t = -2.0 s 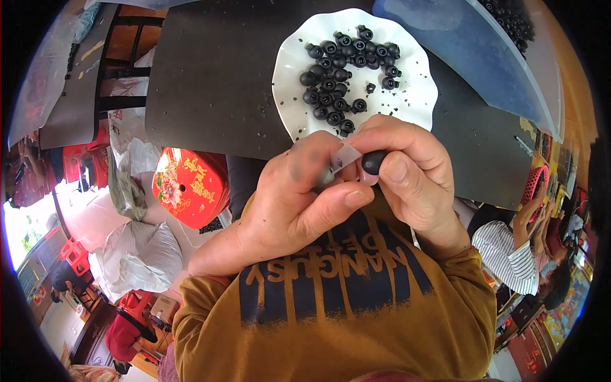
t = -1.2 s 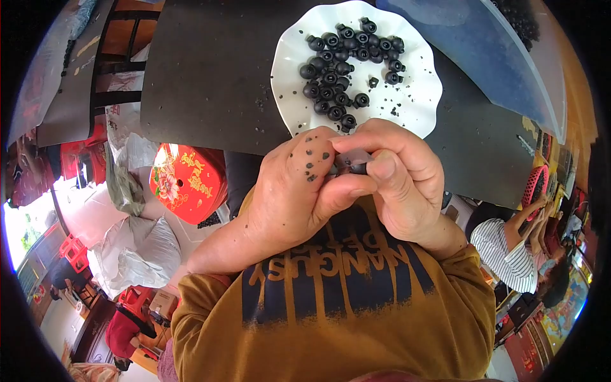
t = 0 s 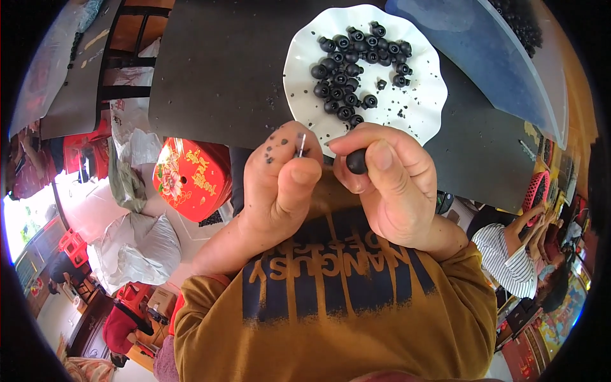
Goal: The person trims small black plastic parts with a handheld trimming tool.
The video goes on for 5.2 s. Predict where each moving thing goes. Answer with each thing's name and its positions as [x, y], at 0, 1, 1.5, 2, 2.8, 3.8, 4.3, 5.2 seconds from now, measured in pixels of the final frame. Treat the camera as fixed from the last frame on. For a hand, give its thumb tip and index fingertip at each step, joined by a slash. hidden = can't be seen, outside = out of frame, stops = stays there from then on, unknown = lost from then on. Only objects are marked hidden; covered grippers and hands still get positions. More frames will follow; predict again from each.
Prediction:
small metal trimming blade: [301, 148] hidden hidden [330, 153] [350, 157] [352, 175] [306, 146] [303, 173]
round black plastic part: [369, 101] [369, 101] [369, 101] [396, 139] [376, 164] [357, 162] [356, 158] hidden
left hand: [302, 163]/[310, 170] [295, 168]/[303, 184] [317, 157]/[321, 178] [361, 168]/[340, 171] [383, 191]/[354, 165] [378, 188]/[333, 160] [321, 170]/[315, 166] [328, 186]/[316, 191]

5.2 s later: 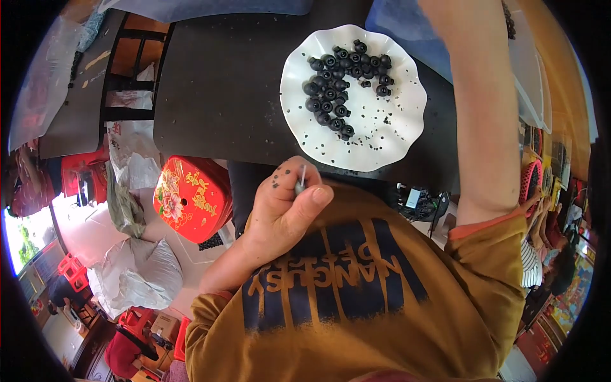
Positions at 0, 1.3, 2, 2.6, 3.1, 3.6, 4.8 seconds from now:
small metal trimming blade: [301, 180] [311, 157] [337, 166] [343, 171] [347, 169] [341, 174] [346, 191]
round black plastic part: [347, 132] [356, 134] [355, 162] [353, 172] [353, 171] [349, 175] [344, 178]
left hand: [323, 188]/[313, 196] [334, 165]/[328, 172] [365, 191]/[344, 170] [374, 203]/[335, 176] [375, 198]/[335, 172] [373, 206]/[330, 171] [369, 206]/[328, 180]
right hand: outside [365, 145]/[351, 126] [378, 155]/[350, 147] [373, 169]/[352, 159] [374, 169]/[354, 161] [371, 170]/[352, 164] [365, 177]/[349, 170]

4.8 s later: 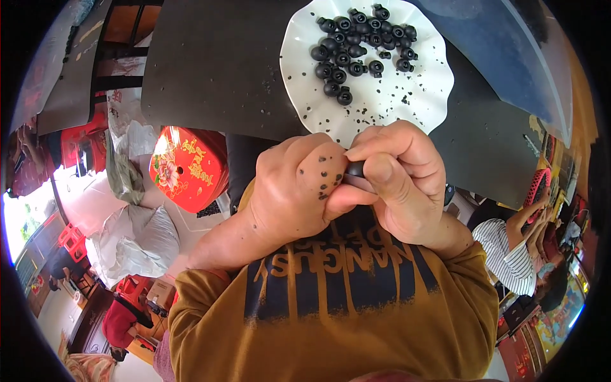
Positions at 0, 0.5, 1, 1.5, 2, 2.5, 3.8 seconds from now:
small metal trimming blade: [355, 181] [301, 160] [326, 166] [342, 159] [323, 148] [349, 155] [356, 167]
round black plastic part: [376, 68] [376, 68] [376, 68] [378, 66] [398, 127] [372, 149] [363, 155]
left hand: [380, 203]/[335, 165] [325, 197]/[308, 179] [366, 190]/[333, 186] [374, 182]/[342, 179] [366, 167]/[333, 169] [384, 189]/[349, 160] [385, 194]/[338, 154]

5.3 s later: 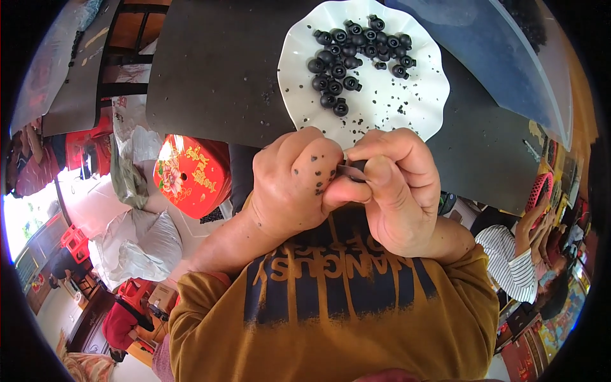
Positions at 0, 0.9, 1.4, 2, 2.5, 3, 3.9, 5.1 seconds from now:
small metal trimming blade: [349, 172] [316, 175] [345, 178] [342, 173] [315, 166] [334, 160] [344, 160] [317, 152]
round black plastic part: [350, 83] [350, 83] [350, 83] [349, 81] [371, 143] [358, 158] [364, 157] [365, 156]
left hand: [375, 191]/[330, 159] [346, 209]/[317, 176] [357, 191]/[331, 195] [360, 187]/[336, 187] [349, 184]/[325, 178] [363, 186]/[338, 170] [375, 186]/[348, 163] [332, 171]/[324, 171]
right hand: [381, 170]/[363, 158] [381, 159]/[352, 164] unknown

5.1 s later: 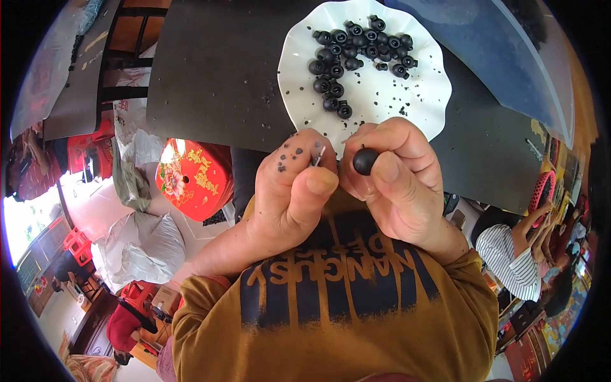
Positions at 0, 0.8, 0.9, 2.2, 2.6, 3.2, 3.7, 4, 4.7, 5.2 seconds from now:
small metal trimming blade: [317, 158] [349, 196] [343, 190] [338, 162] [347, 173] [352, 174] [354, 183] [320, 167] [340, 173] [344, 181]
round black plastic part: [345, 111] [345, 111] [345, 111] [363, 155] [368, 174] [365, 178] [358, 174] [363, 173] [351, 178] [348, 182]
left hand: [332, 177]/[325, 176] [364, 217]/[343, 209] [359, 213]/[338, 202] [366, 184]/[338, 169] [375, 200]/[347, 179] [379, 208]/[346, 176] [377, 197]/[339, 170] [348, 214]/[327, 177] [371, 212]/[334, 166] [371, 205]/[326, 175]

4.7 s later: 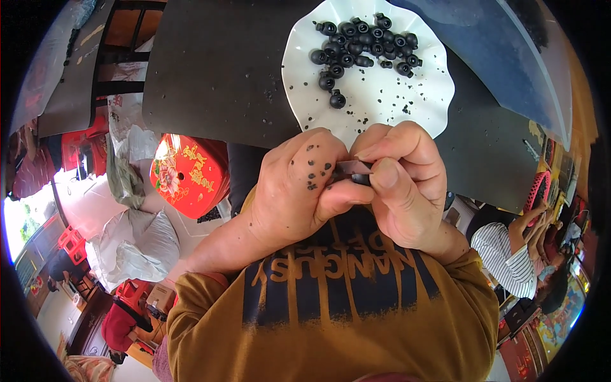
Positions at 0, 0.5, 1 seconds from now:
small metal trimming blade: [348, 169] [351, 177] [354, 189]
left hand: [380, 209]/[342, 162] [379, 202]/[333, 171] [374, 203]/[331, 172]

